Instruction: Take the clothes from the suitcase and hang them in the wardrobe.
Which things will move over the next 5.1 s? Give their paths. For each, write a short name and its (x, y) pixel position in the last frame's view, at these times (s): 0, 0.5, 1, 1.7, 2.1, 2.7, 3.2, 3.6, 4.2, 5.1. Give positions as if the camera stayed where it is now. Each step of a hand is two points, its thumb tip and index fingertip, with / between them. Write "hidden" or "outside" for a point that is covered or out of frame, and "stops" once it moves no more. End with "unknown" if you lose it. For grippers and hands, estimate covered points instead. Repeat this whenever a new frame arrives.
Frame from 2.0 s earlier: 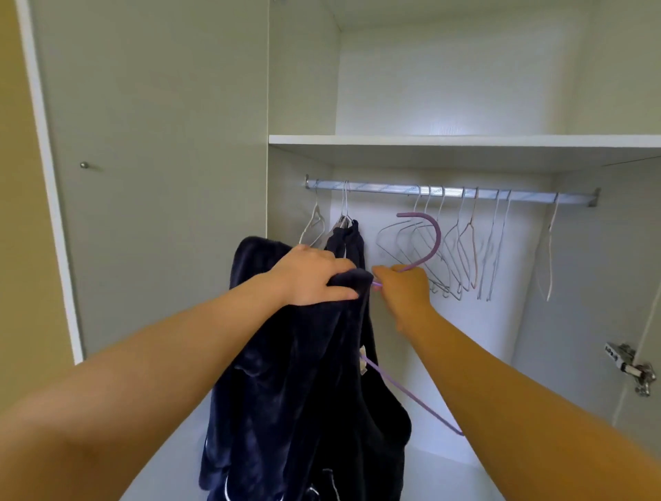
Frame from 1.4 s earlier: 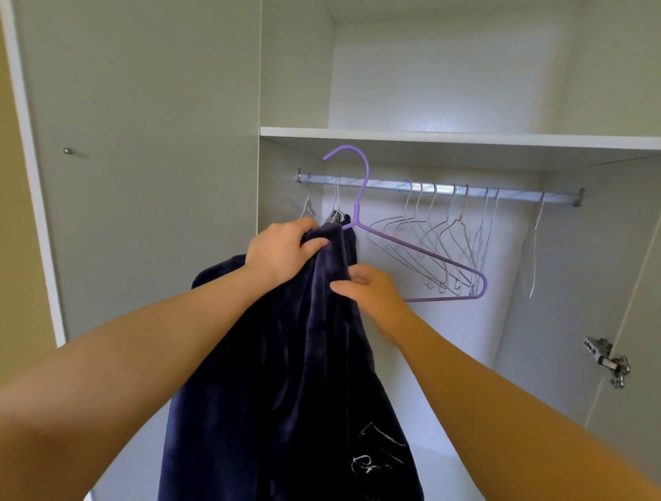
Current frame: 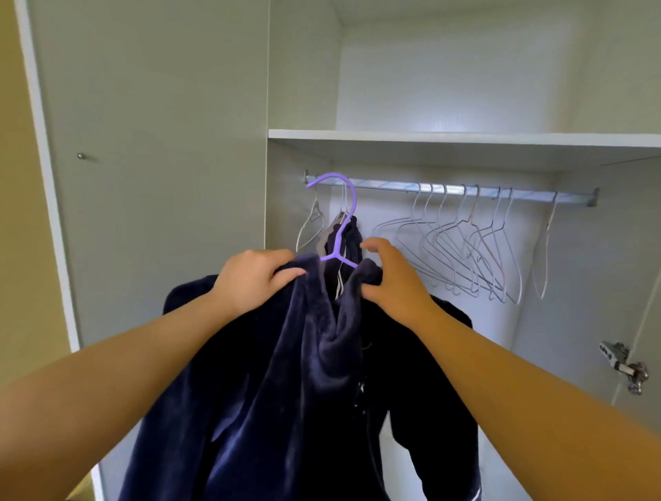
navy velvet top: (305, 393) (337, 419) (300, 411) (368, 448) (426, 450) (381, 300) (359, 264) (361, 272) (361, 285) (352, 334)
purple hanger: (338, 260) (353, 277) (339, 255) (407, 320) (416, 322) (375, 217) (354, 200) (356, 207) (355, 211) (355, 227)
left hand: (308, 270)/(287, 266) (287, 306)/(285, 299) (275, 243)/(265, 259) (337, 304)/(331, 300) (342, 290)/(343, 294) (340, 229)/(339, 225) (349, 222)/(348, 224) (351, 238)/(351, 233) (350, 234)/(352, 226) (246, 420)/(250, 409)
right hand: (356, 282)/(357, 255) (387, 294)/(404, 295) (428, 316)/(425, 310) (405, 335)/(420, 342) (419, 337)/(415, 336) (385, 234)/(378, 227) (366, 212)/(360, 206) (369, 219)/(362, 214) (356, 224)/(366, 225) (281, 403)/(278, 406)

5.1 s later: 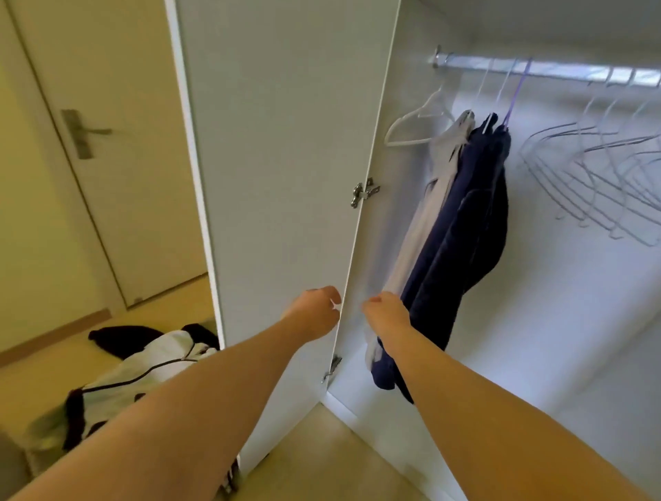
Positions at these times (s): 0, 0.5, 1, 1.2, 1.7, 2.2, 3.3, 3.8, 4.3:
white T-shirt: hidden (198, 392) (198, 392) (198, 392) (198, 392) (193, 393) (107, 394) (92, 375) (95, 366)
left hand: (335, 308)/(339, 299) (209, 365)/(219, 367) (95, 392)/(105, 399) (80, 391)/(91, 399) (111, 404)/(119, 408) (147, 426)/(151, 429) (118, 396)/(118, 396) (63, 368)/(55, 363) (85, 347)/(91, 334)
right hand: (371, 303)/(367, 304) (243, 382)/(239, 383) (143, 397)/(135, 396) (143, 389)/(136, 389) (170, 388)/(170, 398) (198, 399)/(197, 402) (112, 391)/(109, 394) (106, 362)/(117, 374) (101, 298)/(108, 309)

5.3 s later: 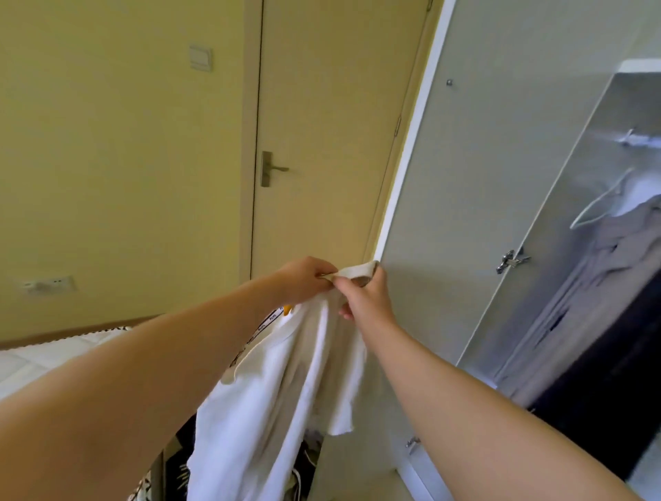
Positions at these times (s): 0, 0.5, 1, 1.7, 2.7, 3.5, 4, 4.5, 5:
white T-shirt: (279, 393) (360, 382) (445, 391) outside (620, 303) (634, 353) (639, 454) (584, 447) (548, 415)
left hand: (332, 279)/(339, 280) (394, 263)/(405, 258) (395, 268)/(400, 278) (651, 284)/outside outside outside outside outside/(657, 262) outside
right hand: (335, 275)/(367, 258) (429, 252)/(439, 264) (624, 304)/(615, 307) outside outside outside outside outside outside

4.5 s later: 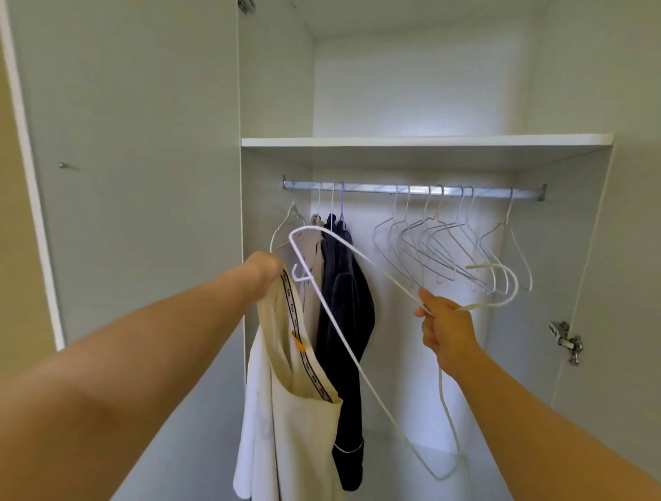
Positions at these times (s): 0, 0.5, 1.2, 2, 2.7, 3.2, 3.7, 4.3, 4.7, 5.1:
white T-shirt: (289, 413) (248, 411) (264, 440) (260, 401) (279, 404) (271, 415) (286, 416) (307, 397) (311, 392) (311, 387)
white hanger: (398, 336) (360, 349) (338, 296) (306, 248) (274, 257) (270, 271) (292, 282) (319, 288) (324, 279) (334, 271)
left hand: (277, 265)/(279, 267) (298, 269)/(305, 270) (302, 275)/(302, 275) (265, 226)/(252, 232) (228, 266)/(222, 259) (220, 277)/(222, 271) (272, 283)/(259, 298) (255, 297)/(260, 305) (295, 288)/(267, 300) (302, 275)/(279, 287)
right hand: (420, 289)/(416, 312) (356, 301)/(359, 323) (337, 288)/(336, 280) (371, 371)/(373, 364) (422, 325)/(407, 324) (419, 320)/(405, 330) (357, 313)/(350, 308) (360, 316)/(376, 320) (380, 319)/(390, 322) (364, 296)/(386, 310)

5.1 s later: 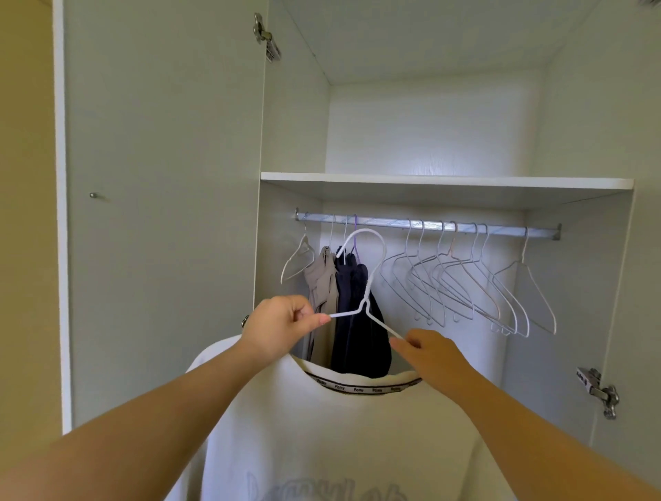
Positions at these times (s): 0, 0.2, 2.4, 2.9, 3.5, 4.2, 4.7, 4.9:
white T-shirt: (336, 439) (347, 443) (396, 287) (390, 303) (365, 335) (386, 391) stops
white hanger: (365, 312) (369, 314) (380, 235) (374, 249) (370, 249) (383, 262) (383, 262) hidden
left hand: (326, 313)/(303, 325) (321, 317)/(318, 322) (374, 263)/(370, 264) (366, 262)/(364, 267) (365, 278)/(365, 268) (338, 403)/(333, 386) outside outside
right hand: (390, 337)/(415, 354) (396, 338)/(428, 355) (389, 254)/(388, 248) (381, 258)/(380, 260) (375, 277)/(381, 273) (359, 407)/(360, 407) outside outside

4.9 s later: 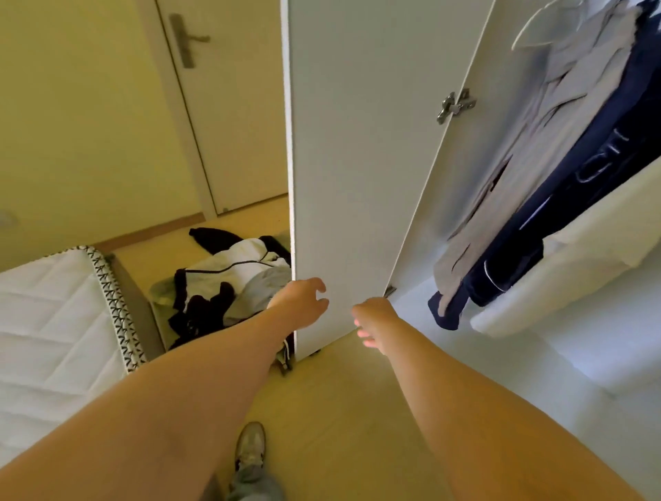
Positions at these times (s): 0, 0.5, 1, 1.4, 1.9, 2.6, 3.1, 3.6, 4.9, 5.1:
black T-shirt with yellow print: (201, 315) (201, 315) (201, 315) (201, 315) (190, 320) (195, 316) (180, 268) (185, 262) (285, 281) (315, 283)
left hand: (327, 296)/(323, 286) (192, 267)/(197, 268) (167, 262)/(171, 264) (172, 298)/(175, 301) (192, 346)/(187, 344) (183, 333)/(187, 330) (154, 263)/(158, 256) (166, 244)/(145, 221) (231, 164)/(244, 175) (267, 210)/(272, 217)
right hand: (360, 316)/(357, 316) (224, 279)/(223, 281) (204, 265)/(199, 258) (218, 287)/(217, 294) (235, 330)/(231, 327) (229, 329)/(225, 329) (191, 271)/(194, 271) (160, 191)/(162, 200) (326, 239)/(330, 226) (375, 189)/(366, 149)

